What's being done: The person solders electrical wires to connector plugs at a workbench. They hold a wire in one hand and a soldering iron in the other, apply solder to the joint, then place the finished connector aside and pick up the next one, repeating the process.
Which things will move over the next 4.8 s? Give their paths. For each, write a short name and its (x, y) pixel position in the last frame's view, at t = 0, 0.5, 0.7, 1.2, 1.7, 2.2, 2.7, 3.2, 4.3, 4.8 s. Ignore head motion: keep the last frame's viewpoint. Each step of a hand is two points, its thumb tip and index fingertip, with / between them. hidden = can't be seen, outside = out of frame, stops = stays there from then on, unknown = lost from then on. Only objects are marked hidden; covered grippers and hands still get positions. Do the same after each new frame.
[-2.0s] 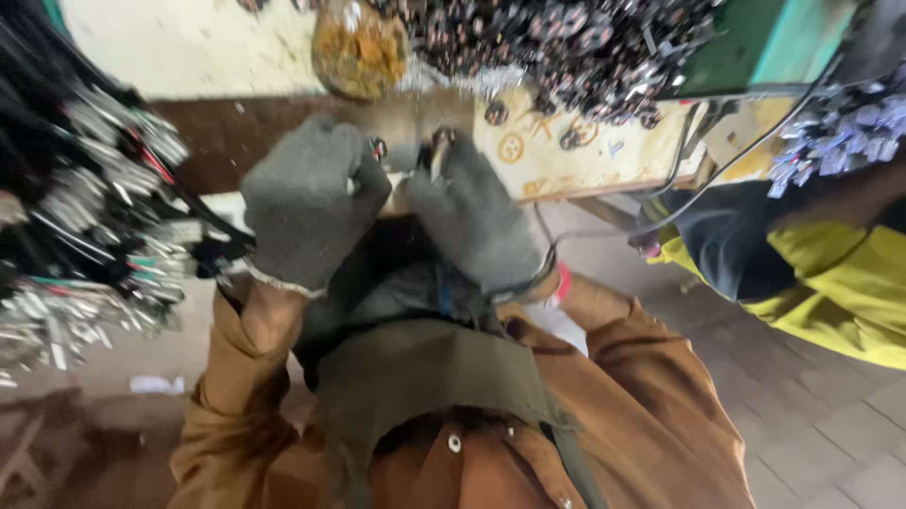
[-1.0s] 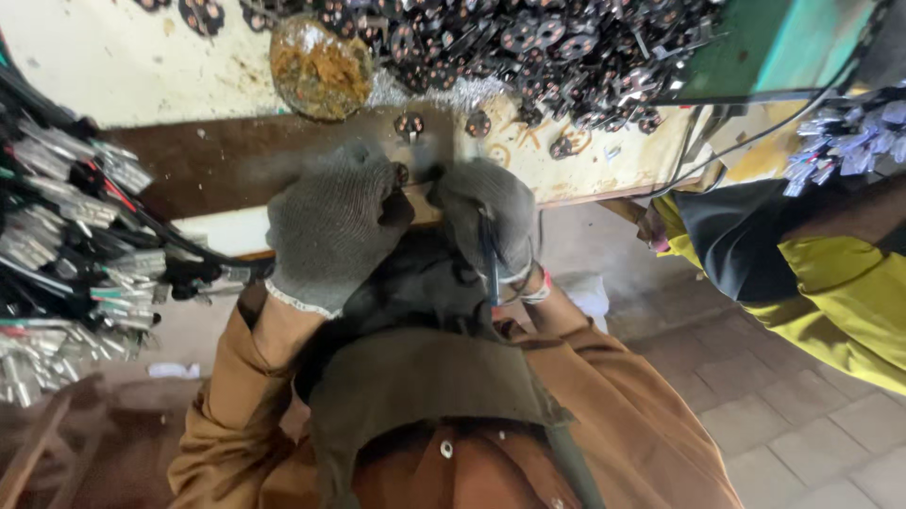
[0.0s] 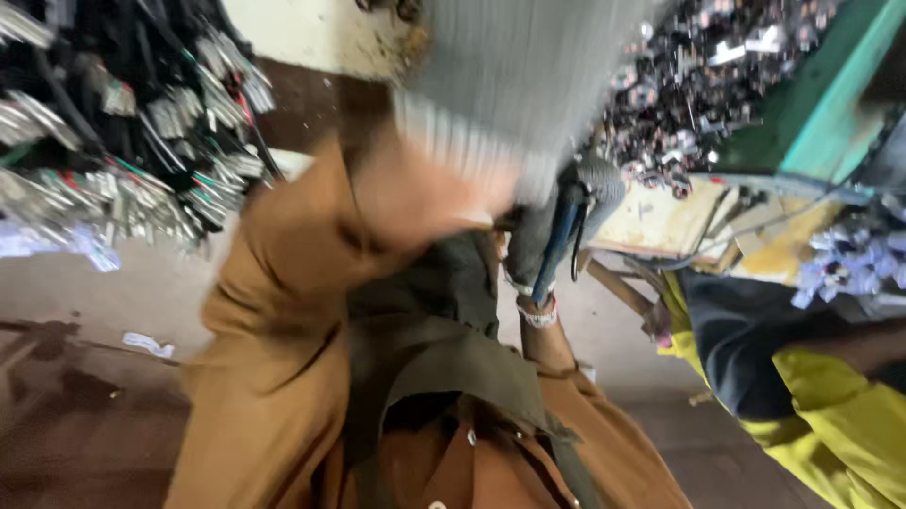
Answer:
blue-handled soldering iron: (563, 229) (544, 227) (587, 252) (507, 255) (521, 268) (504, 271) (522, 259) (553, 252) (519, 248) (498, 262)
black cable with red and green wires: hidden hidden (473, 238) (412, 202) (428, 220) (427, 215) (444, 232) (416, 169) (423, 175) (436, 178)
round black connector with copper contacts: (492, 132) (492, 132) (492, 132) (492, 132) (492, 132) (492, 132) (492, 132) (492, 132) (452, 169) (450, 173)
left hand: (621, 104)/(639, 52) (214, 67)/(183, 23) (408, 268)/(413, 233) (408, 207)/(403, 200) (425, 221)/(426, 209) (416, 225)/(415, 216) (428, 243)/(428, 228) (409, 174)/(401, 168) (434, 178)/(431, 172) (433, 183)/(429, 176)
right hand: (529, 195)/(536, 190) (519, 186)/(547, 176) (538, 205)/(535, 197) (491, 226)/(493, 215) (441, 231)/(457, 221) (440, 238)/(472, 217) (457, 235)/(467, 211) (493, 198)/(529, 201) (479, 227)/(491, 210) (472, 245)/(487, 228)

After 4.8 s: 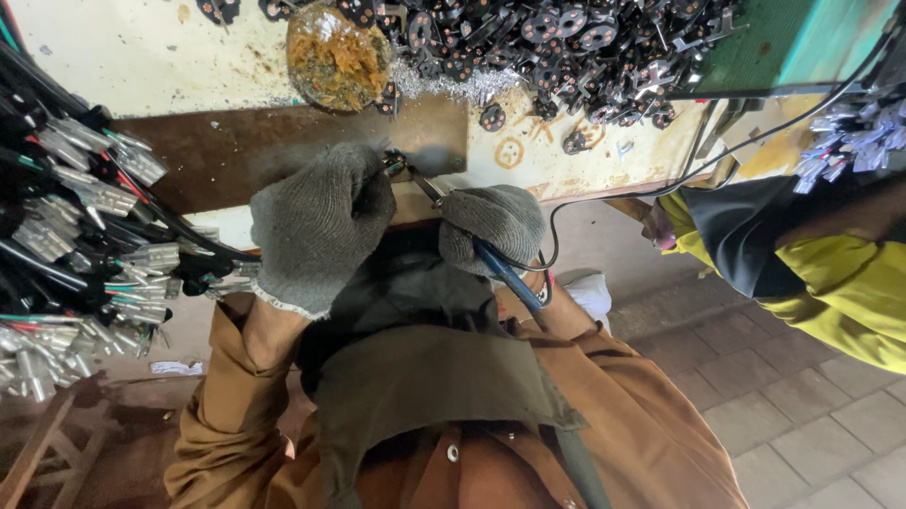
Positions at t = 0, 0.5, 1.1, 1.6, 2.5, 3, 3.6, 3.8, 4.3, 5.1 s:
blue-handled soldering iron: (474, 240) (476, 246) (473, 244) (475, 237) (463, 243) (475, 244) (466, 247) (463, 248) (544, 230) (513, 216)
left hand: (378, 179)/(371, 174) (380, 177)/(366, 179) (396, 184)/(385, 177) (388, 179)/(384, 176) (393, 189)/(382, 179) (392, 179)/(382, 178) (392, 182)/(381, 179) (391, 182)/(382, 179) (386, 176)/(384, 172) (394, 191)/(389, 189)
right hand: (443, 227)/(453, 208) (440, 229)/(450, 209) (433, 239)/(441, 209) (446, 212)/(447, 201) (428, 236)/(432, 214) (437, 228)/(439, 216) (436, 244)/(438, 226) (435, 236)/(445, 231) (521, 217)/(507, 201) (471, 217)/(474, 183)

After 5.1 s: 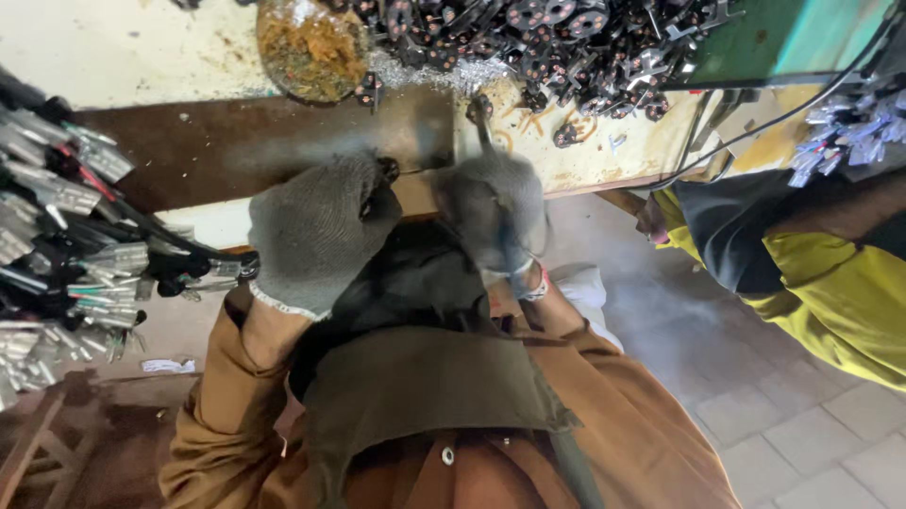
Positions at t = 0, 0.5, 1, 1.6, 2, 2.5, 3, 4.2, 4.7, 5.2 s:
blue-handled soldering iron: (503, 212) (469, 214) (443, 237) (467, 251) (485, 222) (480, 213) (462, 232) (446, 218) (476, 240) (467, 234)
black cable with red and green wires: hidden hidden (357, 199) (385, 210) (388, 214) (250, 77) (325, 196) (385, 159) (373, 164) (383, 163)
round black connector with copper contacts: (386, 170) (385, 163) (358, 177) (383, 176) (375, 178) (174, 27) (303, 156) (385, 152) stops
left hand: (380, 186)/(374, 185) (394, 185)/(371, 180) (341, 191)/(336, 186) (373, 217)/(378, 192) (372, 222)/(370, 211) (234, 107)/(232, 112) (320, 192)/(313, 181) (375, 177)/(366, 163) (376, 168)/(364, 167) (382, 183)/(369, 167)
right hand: (460, 213)/(462, 178) (420, 182)/(421, 163) (392, 225)/(414, 195) (397, 228)/(395, 203) (389, 211)/(398, 190) (410, 163)/(433, 151) (408, 205)/(436, 204) (393, 196)/(420, 163) (436, 215)/(440, 191) (426, 230)/(435, 203)

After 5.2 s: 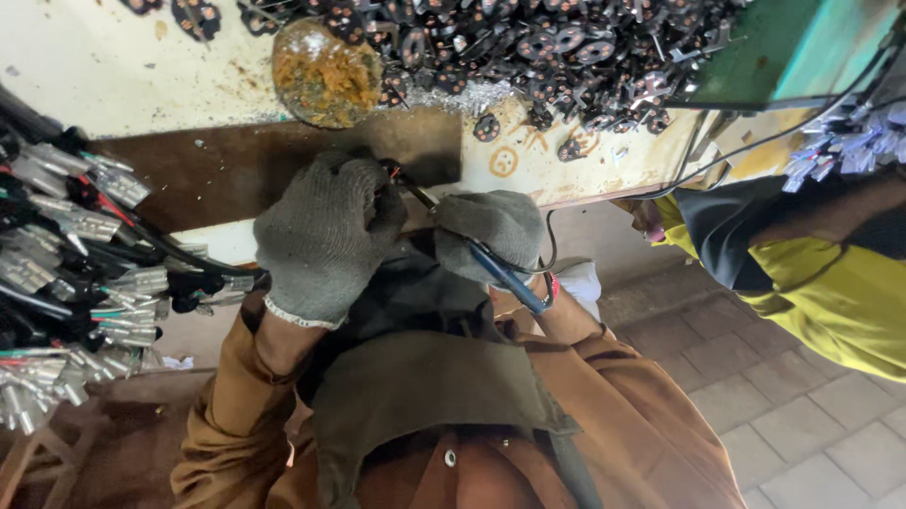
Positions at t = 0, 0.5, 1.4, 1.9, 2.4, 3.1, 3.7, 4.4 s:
blue-handled soldering iron: (471, 243) (456, 253) (471, 242) (466, 241) (546, 294) (452, 225) (473, 195) (480, 223)
black cable with red and green wires: (389, 175) (387, 179) (391, 172) (388, 169) (379, 171) (349, 175) (344, 169) (387, 179)
round black connector with copper contacts: (389, 170) (387, 170) (389, 163) (388, 163) (378, 163) (350, 166) (347, 160) (390, 160)
round black connector with copper contacts: hidden hidden hidden hidden hidden (421, 153) (413, 166) (398, 233)
left hand: (388, 194)/(377, 180) (403, 204)/(379, 191) (390, 187)/(375, 180) (389, 183)/(374, 172) (368, 180)/(359, 180) (340, 174)/(330, 190) (333, 170)/(329, 172) (410, 235)/(396, 200)
right hand: (431, 238)/(441, 213) (433, 246)/(429, 233) (435, 219)/(439, 207) (420, 230)/(426, 219) (507, 198)/(504, 178) (429, 179)/(416, 163) (426, 164)/(451, 136) (415, 200)/(424, 186)

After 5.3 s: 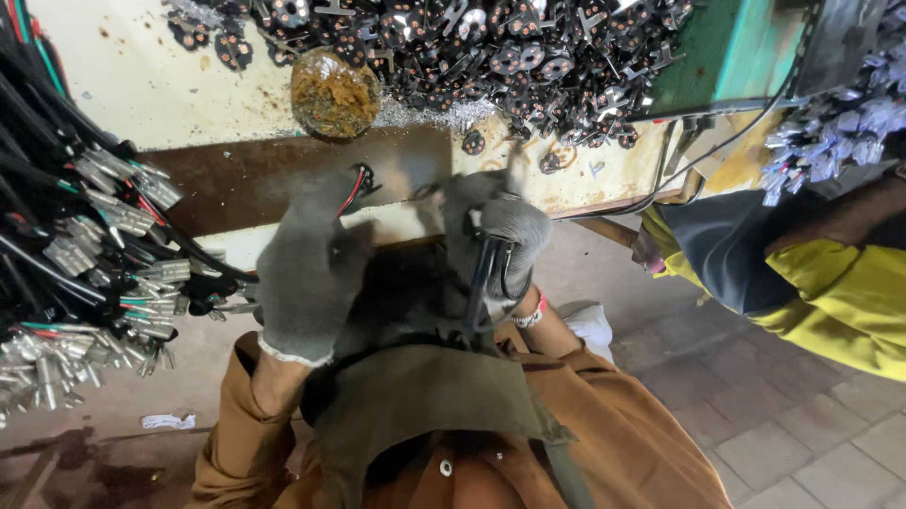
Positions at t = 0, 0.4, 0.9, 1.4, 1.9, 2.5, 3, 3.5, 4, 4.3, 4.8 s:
blue-handled soldering iron: (490, 247) (496, 247) (484, 249) (520, 218) (508, 228) (451, 267) (524, 277) (478, 248) (490, 252) (493, 256) (486, 253)
black cable with red and green wires: (348, 198) (356, 190) (386, 205) (392, 236) hidden hidden hidden hidden hidden hidden hidden
round black connector with copper contacts: (362, 177) (364, 182) (391, 199) hidden hidden hidden hidden hidden hidden hidden hidden
round black connector with copper contacts: (429, 191) (416, 162) stops
black cable with red and green wires: hidden hidden hidden hidden hidden (310, 190) (378, 240) (377, 240) (396, 247) (399, 243) (401, 259)
left hand: (368, 221)/(352, 198) (357, 211)/(362, 187) (384, 219)/(384, 198) (358, 260)/(347, 229) (235, 267)/(217, 246) (373, 272)/(372, 241) (367, 255)/(360, 246) (359, 248)/(349, 234) (390, 265)/(378, 241) (396, 265)/(389, 237) (390, 275)/(391, 253)
right hand: (445, 185)/(446, 197) (442, 225)/(457, 212) (445, 229)/(451, 207) (462, 179)/(477, 164) (473, 187)/(495, 174) (413, 233)/(400, 222) (444, 228)/(440, 222) (398, 240)/(406, 221) (405, 250)/(414, 227) (404, 248)/(418, 228) (407, 262)/(427, 229)

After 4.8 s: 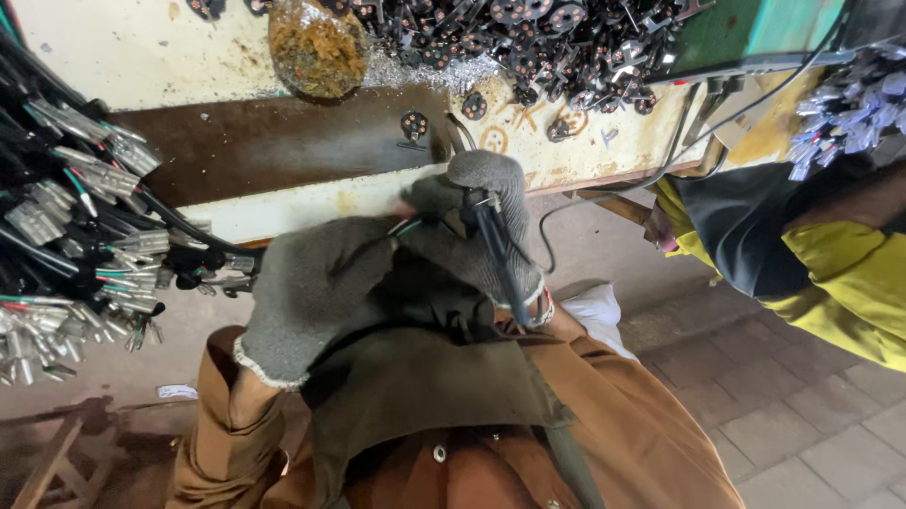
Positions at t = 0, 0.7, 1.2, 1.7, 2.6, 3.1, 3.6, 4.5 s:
blue-handled soldering iron: (490, 226) (499, 210) (460, 196) (453, 197) (472, 228) (468, 245) (467, 246) (473, 236)
round black connector with copper contacts: (413, 126) (413, 126) (411, 128) (397, 139) (393, 149) stops
black cable with red and green wires: (399, 232) (403, 208) (273, 80) (367, 168) (385, 163) (389, 165) stops
left hand: (387, 248)/(388, 225) (395, 219)/(389, 212) (283, 87)/(271, 90) (354, 171)/(350, 160) (382, 167)/(375, 154) (394, 177)/(382, 167) (390, 167)/(381, 159) (394, 168)/(382, 165)
right hand: (407, 235)/(427, 201) (408, 211)/(418, 189) (398, 151)/(444, 153) (394, 162)/(436, 153) (444, 208)/(446, 193) (439, 243)/(438, 223) (439, 232)/(442, 223) (441, 227)/(444, 199)

